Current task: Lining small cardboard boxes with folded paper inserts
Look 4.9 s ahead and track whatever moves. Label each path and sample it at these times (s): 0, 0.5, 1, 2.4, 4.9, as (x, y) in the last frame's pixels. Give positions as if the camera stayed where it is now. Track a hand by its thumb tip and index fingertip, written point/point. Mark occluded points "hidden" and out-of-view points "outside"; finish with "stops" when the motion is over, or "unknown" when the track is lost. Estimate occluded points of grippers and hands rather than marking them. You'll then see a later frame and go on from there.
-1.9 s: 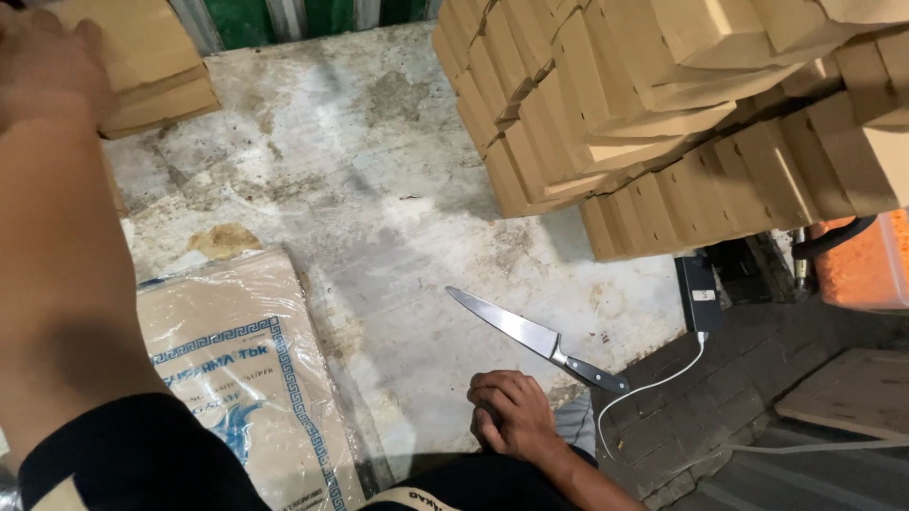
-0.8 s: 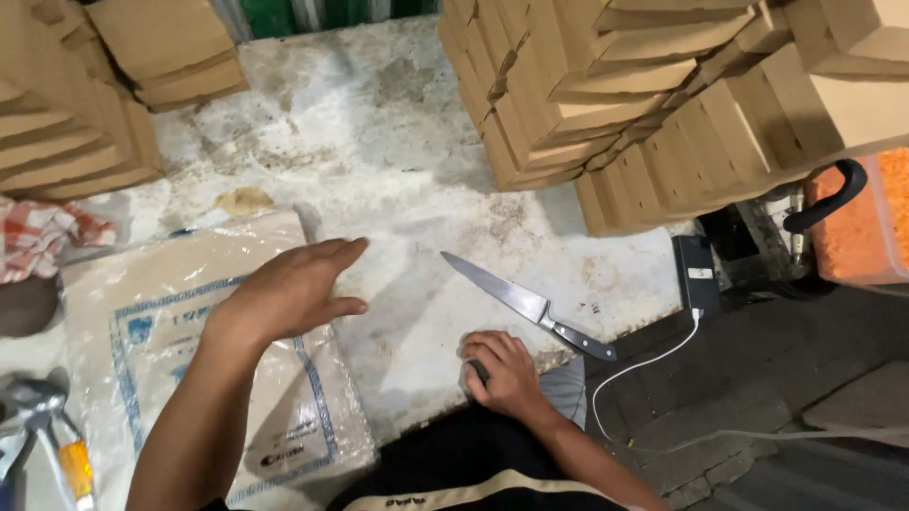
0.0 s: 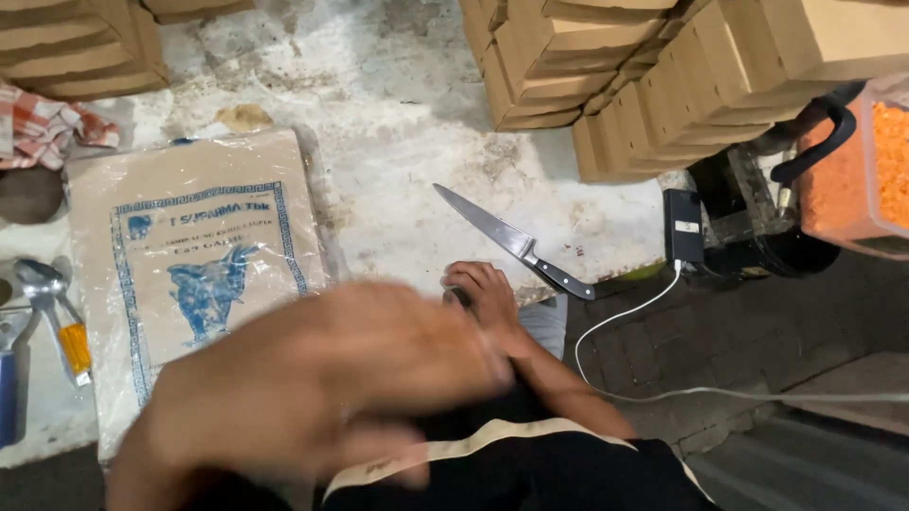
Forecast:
left hand: (433, 401)/(467, 311) (358, 387)/(319, 324) (282, 441)/(269, 435) (225, 441)/(227, 431) unknown
right hand: (450, 302)/(450, 282) (451, 296)/(448, 287) (449, 296)/(448, 290) (458, 298)/(451, 291) (494, 321)/(489, 313)

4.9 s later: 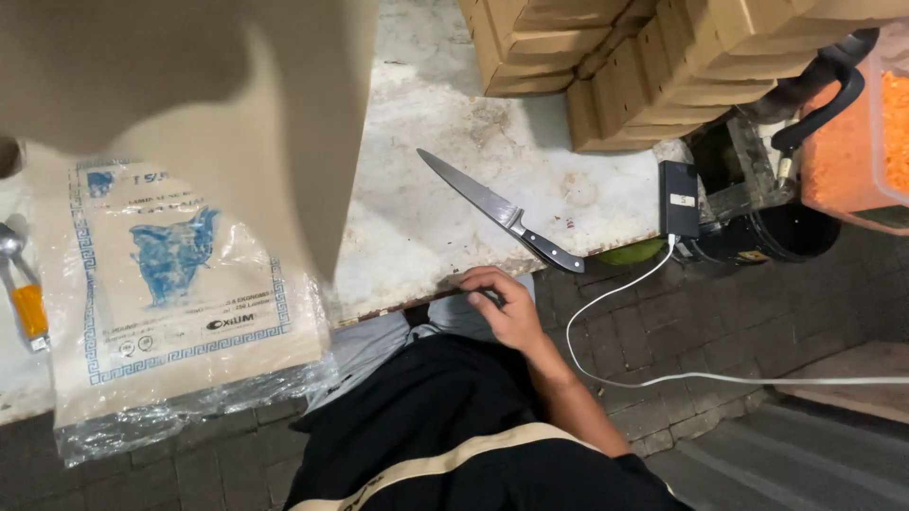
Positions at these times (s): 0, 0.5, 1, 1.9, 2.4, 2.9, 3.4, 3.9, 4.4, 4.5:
brown paper sheet: hidden (264, 174) (277, 237) (325, 237) (267, 265) (435, 124) (431, 217) (426, 192) (417, 187) (419, 209)
right hand: (469, 294)/(464, 286) (489, 277)/(501, 252) (460, 278)/(455, 252) (426, 218)/(447, 177) (423, 194)/(414, 190) (541, 133)/(549, 132) (512, 260)/(507, 256) (524, 236)/(537, 243) (515, 193)/(525, 195) (515, 196)/(523, 197)

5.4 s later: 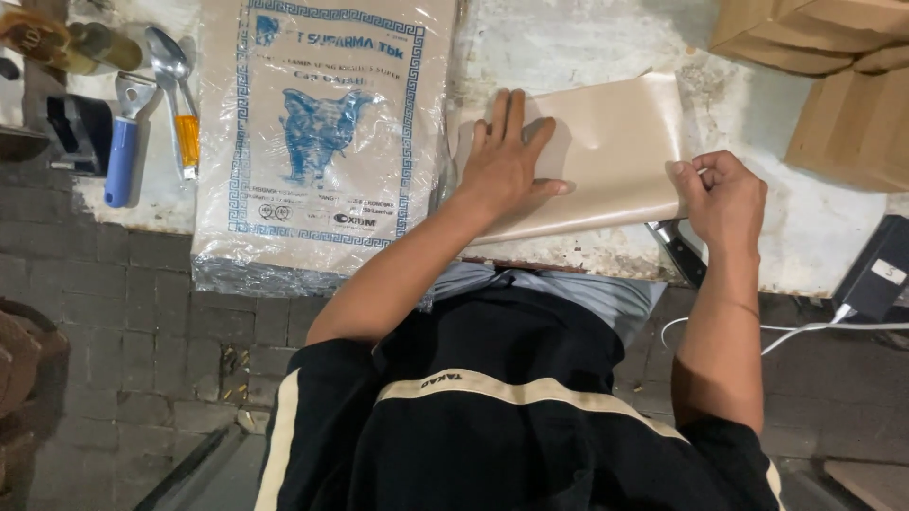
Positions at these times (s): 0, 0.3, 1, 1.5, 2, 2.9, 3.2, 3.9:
brown paper sheet: (575, 159) (573, 161) (585, 149) (579, 164) (584, 161) (575, 132) (580, 133) (574, 124)
black-handled kitchen knife: (658, 230) (658, 230) (658, 230) (658, 230) (693, 221) (772, 198) stops
left hand: (571, 186)/(550, 120) (560, 180)/(549, 115) (568, 185)/(552, 113) (569, 219)/(551, 110) (573, 214)/(548, 108) (581, 181)/(525, 92) (580, 196)/(561, 113) (578, 213)/(558, 110)
right hand: (678, 165)/(692, 174) (674, 169)/(686, 179) (576, 208)/(591, 169) (584, 223)/(605, 176) (666, 218)/(725, 180) (583, 242)/(596, 204) (585, 228)/(584, 192) (668, 174)/(692, 139)

